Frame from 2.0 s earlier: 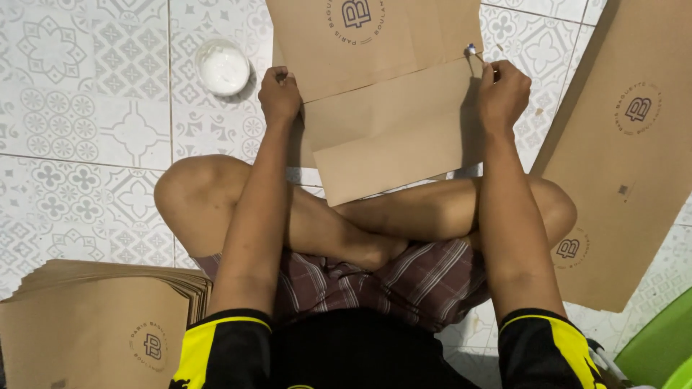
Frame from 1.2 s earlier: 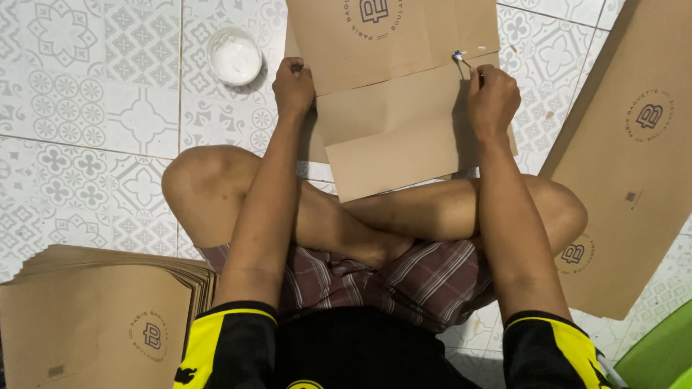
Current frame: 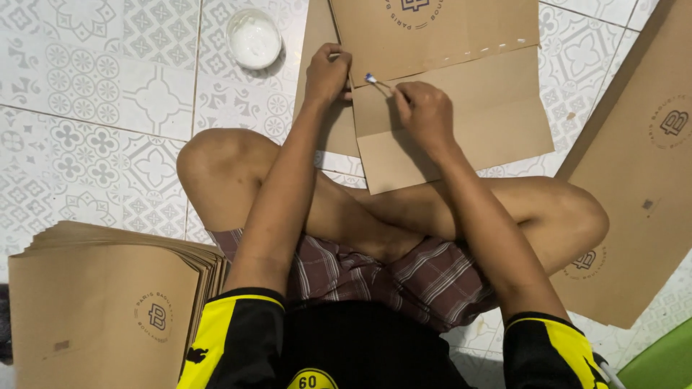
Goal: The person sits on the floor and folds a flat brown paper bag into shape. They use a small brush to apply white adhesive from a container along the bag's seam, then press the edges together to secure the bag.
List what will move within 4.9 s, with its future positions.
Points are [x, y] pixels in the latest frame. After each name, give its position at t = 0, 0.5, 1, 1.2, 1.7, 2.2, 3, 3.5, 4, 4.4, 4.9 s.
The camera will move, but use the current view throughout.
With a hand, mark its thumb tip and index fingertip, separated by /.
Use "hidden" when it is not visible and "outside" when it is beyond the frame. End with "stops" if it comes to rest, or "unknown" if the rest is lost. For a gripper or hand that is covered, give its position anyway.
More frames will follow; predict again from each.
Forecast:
small glue brush with blue-white head: [386, 86] [378, 89] [399, 89] [387, 91] [395, 91] [446, 75] [455, 72] [399, 87] [380, 94] stops
left hand: [344, 59]/[348, 53] [350, 55]/[354, 58] [354, 58]/[353, 64] [353, 58]/[352, 64] [352, 59]/[350, 65] [349, 57]/[349, 63] [339, 59]/[344, 67] [346, 59]/[348, 62] [356, 56]/[354, 61] stops
right hand: [397, 92]/[397, 94] [388, 95]/[390, 101] [407, 94]/[408, 99] [395, 98]/[395, 103] [408, 96]/[407, 100] [448, 85]/[445, 94] [453, 81]/[452, 89] [410, 93]/[412, 101] [386, 102]/[389, 108] [389, 99]/[390, 103] [386, 101]/[392, 111]

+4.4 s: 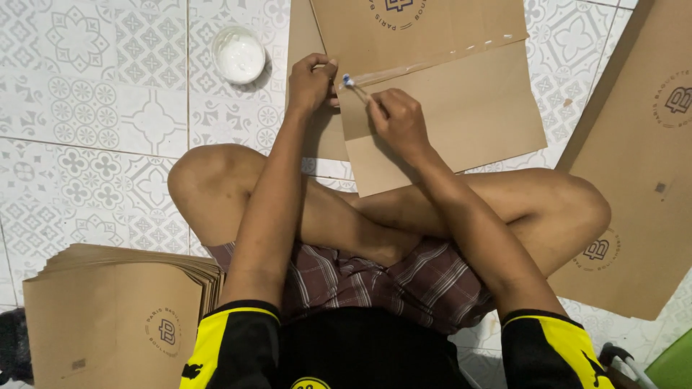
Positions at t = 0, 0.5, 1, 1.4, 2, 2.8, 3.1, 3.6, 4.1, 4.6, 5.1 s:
small glue brush with blue-white head: [362, 94] [362, 96] [404, 87] [489, 50] [500, 56] [473, 61] [488, 61] [498, 55] [504, 55] [502, 56] [511, 59]
brown paper bag with round logo: [429, 66] [430, 66] [423, 66] [417, 68] [416, 67] [417, 67] [415, 68] stops
left hand: [335, 61]/[334, 66] [335, 62]/[335, 68] [329, 62]/[332, 69] [321, 62]/[323, 60] [319, 62]/[323, 59] [319, 61]/[324, 59] [318, 63]/[324, 65] [316, 62]/[320, 71] [312, 63]/[311, 75] stops
right hand: [371, 101]/[373, 105] [369, 103]/[376, 112] [411, 90]/[413, 98] [499, 58]/[499, 61] [513, 63]/[504, 69] [479, 69]/[476, 78] [493, 65]/[484, 73] [504, 62]/[496, 69] [516, 61]/[510, 67] [514, 71]/[506, 66] [521, 67]/[509, 68]

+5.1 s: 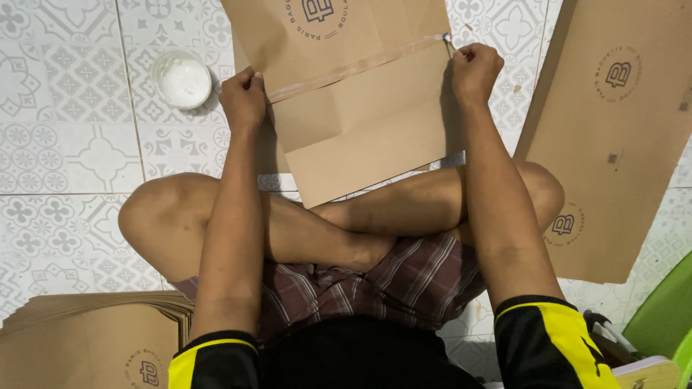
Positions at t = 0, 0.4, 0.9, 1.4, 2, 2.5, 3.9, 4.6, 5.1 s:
small glue brush with blue-white head: [455, 51] [460, 42] [453, 47] [443, 53] [393, 70] [429, 54] [446, 44] [332, 93] [343, 85]
left hand: [255, 76]/[253, 90] [253, 76]/[257, 88] [253, 78]/[246, 91] [252, 78]/[245, 92] [259, 79]/[258, 93] [254, 77]/[256, 90] [254, 76]/[257, 87] [256, 82]/[262, 72] [257, 80]/[264, 75]
right hand: [466, 58]/[455, 59] [463, 49]/[455, 50] [461, 51]/[453, 52] [452, 57]/[444, 62] [403, 75]/[403, 81] [441, 57]/[432, 62] [451, 46]/[447, 52] [344, 93]/[342, 95] [357, 89]/[352, 95]

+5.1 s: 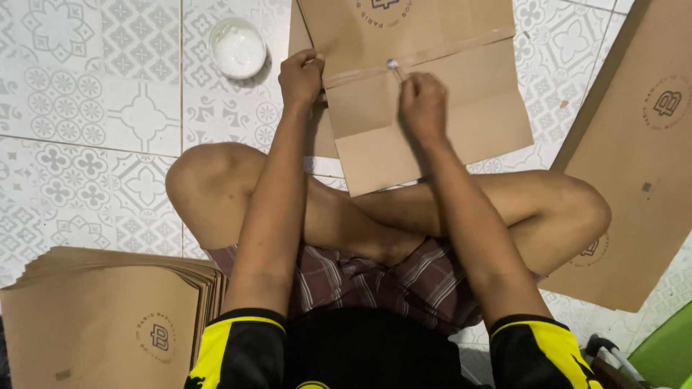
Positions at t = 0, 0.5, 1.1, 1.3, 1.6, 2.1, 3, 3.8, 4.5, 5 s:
small glue brush with blue-white head: [401, 77] [425, 71] [491, 59] [506, 40] [523, 43] [510, 48] [521, 43] [407, 82] [346, 94] [350, 93]
right hand: [416, 82]/[409, 88] [437, 78]/[430, 79] [497, 66]/[487, 72] [518, 49]/[507, 57] [531, 45]/[525, 53] [524, 50]/[516, 57] [527, 48]/[524, 59] [412, 87]/[413, 98] [354, 100]/[351, 97] [359, 99]/[355, 97]

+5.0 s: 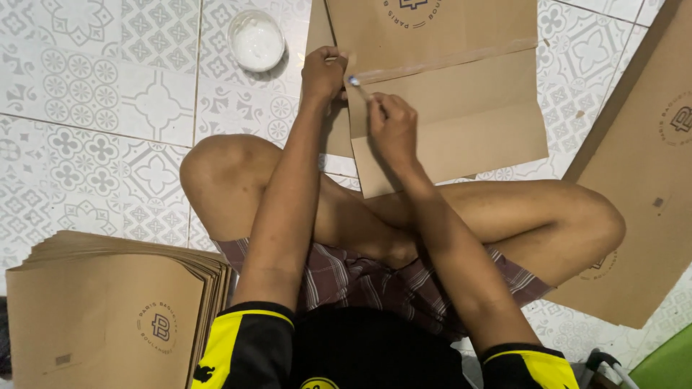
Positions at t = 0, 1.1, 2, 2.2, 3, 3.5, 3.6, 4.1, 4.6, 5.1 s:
small glue brush with blue-white head: [367, 94] [391, 90] [353, 98] [362, 92] [283, 49] [278, 48] stops
brown paper bag with round logo: [442, 67] [435, 70] [434, 73] [432, 72] [430, 61] [423, 50] [424, 50] [435, 64] [436, 53] [429, 43]
left hand: [345, 52]/[347, 57] [333, 60]/[338, 61] [337, 59]/[338, 60] [337, 54]/[334, 51] [314, 67]/[305, 38] [334, 118]/[342, 76] [328, 131]/[330, 86] [316, 146]/[345, 109] [324, 79]/[334, 71] [327, 73]/[312, 41]
right hand: [376, 101]/[372, 99] [404, 96]/[398, 100] [361, 108]/[355, 104] [370, 99]/[365, 111] [264, 43]/[284, 38] [521, 125]/[517, 113] [531, 140]/[528, 124] [528, 153]/[518, 121] [547, 117]/[551, 105] [522, 83]/[543, 79]

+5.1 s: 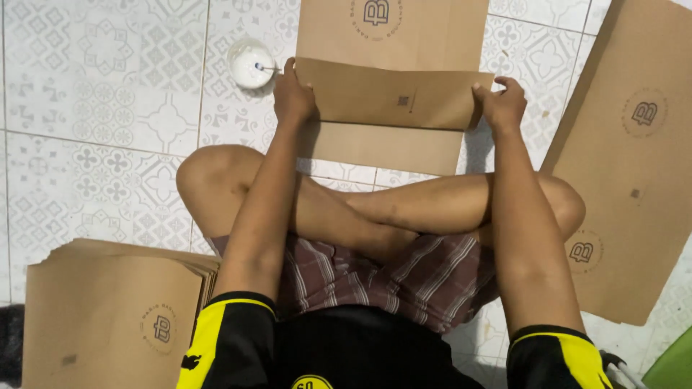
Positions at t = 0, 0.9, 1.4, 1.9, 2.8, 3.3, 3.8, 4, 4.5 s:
left hand: [307, 86]/[293, 60] [309, 70]/[300, 53] [301, 67]/[299, 55] [304, 66]/[298, 62] [310, 61]/[298, 49] [309, 61]/[301, 51] [304, 59]/[295, 53] [308, 57]/[301, 49] [307, 56]/[301, 48]
right hand: [476, 84]/[496, 81] [469, 76]/[480, 73] [472, 76]/[478, 72] [473, 76]/[478, 71] [473, 66]/[482, 63] [473, 69]/[480, 67] [482, 62]/[477, 67] [475, 59]/[476, 60] [471, 65]/[477, 64]

